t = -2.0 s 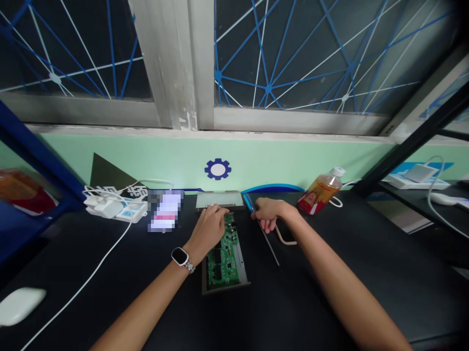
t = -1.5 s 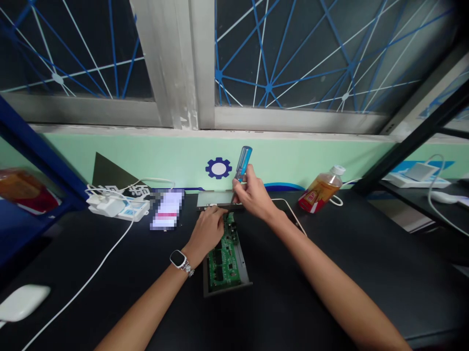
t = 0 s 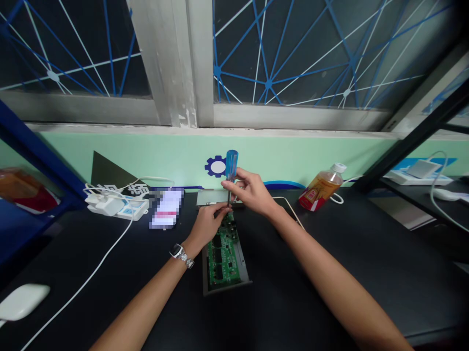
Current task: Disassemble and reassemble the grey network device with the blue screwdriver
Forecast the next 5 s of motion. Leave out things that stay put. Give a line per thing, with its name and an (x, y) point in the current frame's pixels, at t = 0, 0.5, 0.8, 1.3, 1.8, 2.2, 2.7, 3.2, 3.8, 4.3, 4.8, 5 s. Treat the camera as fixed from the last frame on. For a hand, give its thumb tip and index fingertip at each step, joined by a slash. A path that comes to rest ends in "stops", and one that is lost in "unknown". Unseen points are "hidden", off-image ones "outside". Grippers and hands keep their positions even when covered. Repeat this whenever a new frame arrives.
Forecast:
blue-handled screwdriver: (229, 184) (230, 183) (228, 182) (229, 182) (228, 182) (225, 185) (231, 183) (229, 184) (229, 181) (230, 183) (227, 182) (240, 177)
left hand: (230, 208)/(235, 208) (229, 205)/(235, 205) (229, 206)/(232, 205) (234, 204)/(232, 204) (231, 208)/(235, 207) (228, 207)/(230, 209) (234, 208)/(235, 208) (230, 207)/(231, 210) (229, 207)/(231, 205) (235, 207)/(234, 209) (230, 207)/(229, 206) (223, 211)/(225, 206)
right hand: (223, 184)/(228, 184) (225, 187)/(227, 186) (227, 192)/(229, 192) (224, 195)/(225, 192) (225, 195)/(229, 196) (221, 202)/(220, 199) (225, 196)/(230, 195) (223, 199)/(219, 198) (227, 195)/(226, 195) (225, 197)/(229, 195) (226, 197)/(226, 198) (232, 189)/(233, 192)

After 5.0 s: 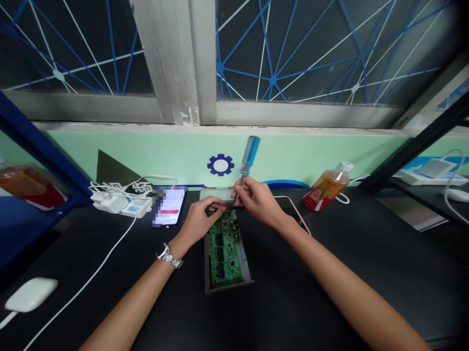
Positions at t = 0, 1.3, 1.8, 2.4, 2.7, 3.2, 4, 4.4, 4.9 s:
blue-handled screwdriver: (243, 175) (234, 182) (238, 181) (241, 179) (261, 177) (268, 208) (268, 212) (268, 213) (275, 213)
small silver screw: hidden hidden hidden hidden (225, 211) (225, 223) (224, 224) (226, 226) (211, 217)
left hand: (225, 209)/(227, 205) (219, 224)/(222, 221) (218, 224)/(222, 222) (217, 224)/(222, 222) (218, 223)/(222, 218) (222, 227)/(224, 226) (221, 228)/(223, 228) (222, 231)/(225, 229) (207, 222)/(211, 221)
right hand: (235, 188)/(235, 191) (229, 197)/(234, 195) (232, 197)/(231, 199) (235, 194)/(229, 189) (248, 190)/(247, 187) (261, 210)/(265, 210) (262, 213)/(266, 213) (259, 211)/(264, 215) (263, 208)/(265, 215)

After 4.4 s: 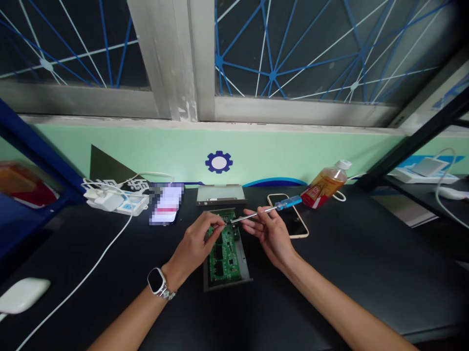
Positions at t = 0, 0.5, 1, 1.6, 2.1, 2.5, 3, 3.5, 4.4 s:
blue-handled screwdriver: (267, 211) (273, 210) (267, 212) (262, 191) (217, 179) stops
small silver screw: (224, 224) (209, 215) (195, 218) (180, 221) stops
left hand: (220, 229)/(224, 227) (205, 220)/(209, 219) (180, 218)/(182, 221) (209, 224)/(220, 212) (213, 223)/(220, 209) (213, 223)/(220, 208) (213, 222)/(221, 208) (218, 207)/(222, 201) (219, 221)/(221, 207)
right hand: (258, 209)/(263, 213) (262, 206)/(264, 213) (256, 211)/(259, 216) (248, 197)/(249, 204) (209, 188)/(214, 195) (210, 188)/(216, 196) (211, 191)/(215, 200) (212, 191)/(219, 199) (209, 180)/(219, 180)

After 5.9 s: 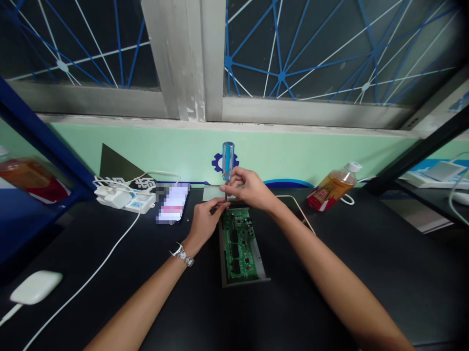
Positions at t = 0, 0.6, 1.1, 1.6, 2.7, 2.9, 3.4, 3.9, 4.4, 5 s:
blue-handled screwdriver: (227, 179) (226, 178) (228, 178) (226, 183) (228, 180) (226, 180) (227, 181) (222, 183) (268, 181) (274, 213)
small silver screw: hidden hidden hidden hidden hidden hidden hidden hidden (231, 216) (230, 229)
left hand: (228, 204)/(231, 202) (230, 201)/(231, 199) (229, 204)/(233, 201) (229, 204)/(230, 205) (228, 205)/(230, 202) (226, 205)/(228, 203) (228, 206)/(229, 203) (230, 206)/(230, 205) (213, 220)/(214, 216) (227, 234)/(228, 232)
right hand: (221, 188)/(227, 185) (222, 192)/(220, 191) (224, 191)/(229, 191) (218, 198)/(216, 196) (224, 193)/(227, 193) (223, 196)/(221, 195) (224, 195)/(226, 195) (222, 197)/(224, 200) (254, 192)/(256, 192) (264, 217)/(272, 216)

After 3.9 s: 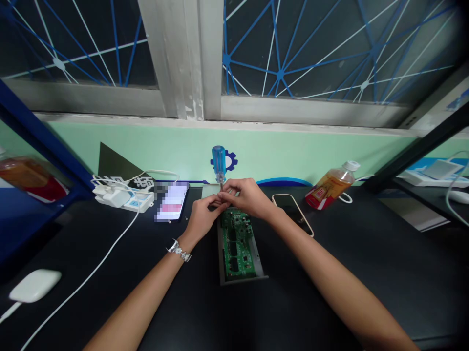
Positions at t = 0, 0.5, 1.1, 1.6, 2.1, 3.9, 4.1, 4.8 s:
blue-handled screwdriver: (221, 181) (265, 180) (272, 212) (274, 213) (272, 212) (284, 212) stops
small silver screw: hidden (229, 214) (228, 227) (226, 227) (226, 229) hidden hidden hidden
left hand: (229, 204)/(228, 203) (211, 218)/(213, 214) (225, 232)/(226, 231) (222, 231)/(224, 224) (222, 233)/(225, 233) (195, 220)/(197, 222) (193, 218)/(195, 219) (190, 217)/(194, 218)
right hand: (221, 196)/(222, 198) (252, 191)/(254, 191) (262, 215)/(270, 214) (264, 215)/(271, 214) (261, 215)/(265, 214) (269, 210)/(268, 216) stops

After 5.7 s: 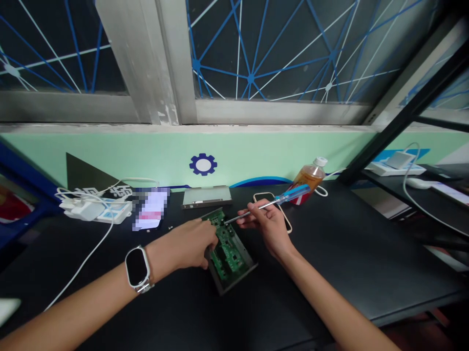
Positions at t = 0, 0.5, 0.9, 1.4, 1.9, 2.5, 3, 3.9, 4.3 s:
blue-handled screwdriver: (267, 204) (278, 199) (264, 194) (215, 180) (219, 182) stops
grey network device chassis with green circuit board: (226, 253) (223, 268) (222, 266) (218, 256) stops
left hand: (208, 264)/(212, 256) (242, 235)/(231, 243) (214, 220)/(220, 220) (205, 217)/(211, 216) (206, 218)/(212, 214) (210, 217)/(215, 210) (219, 211)/(224, 208) stops
right hand: (251, 204)/(253, 210) (260, 198)/(262, 203) (248, 197)/(249, 202) (207, 190)/(212, 198) (213, 191)/(213, 199) (210, 196)/(213, 204) (208, 188)/(219, 189) (205, 188)/(213, 190) (208, 186)/(215, 181)

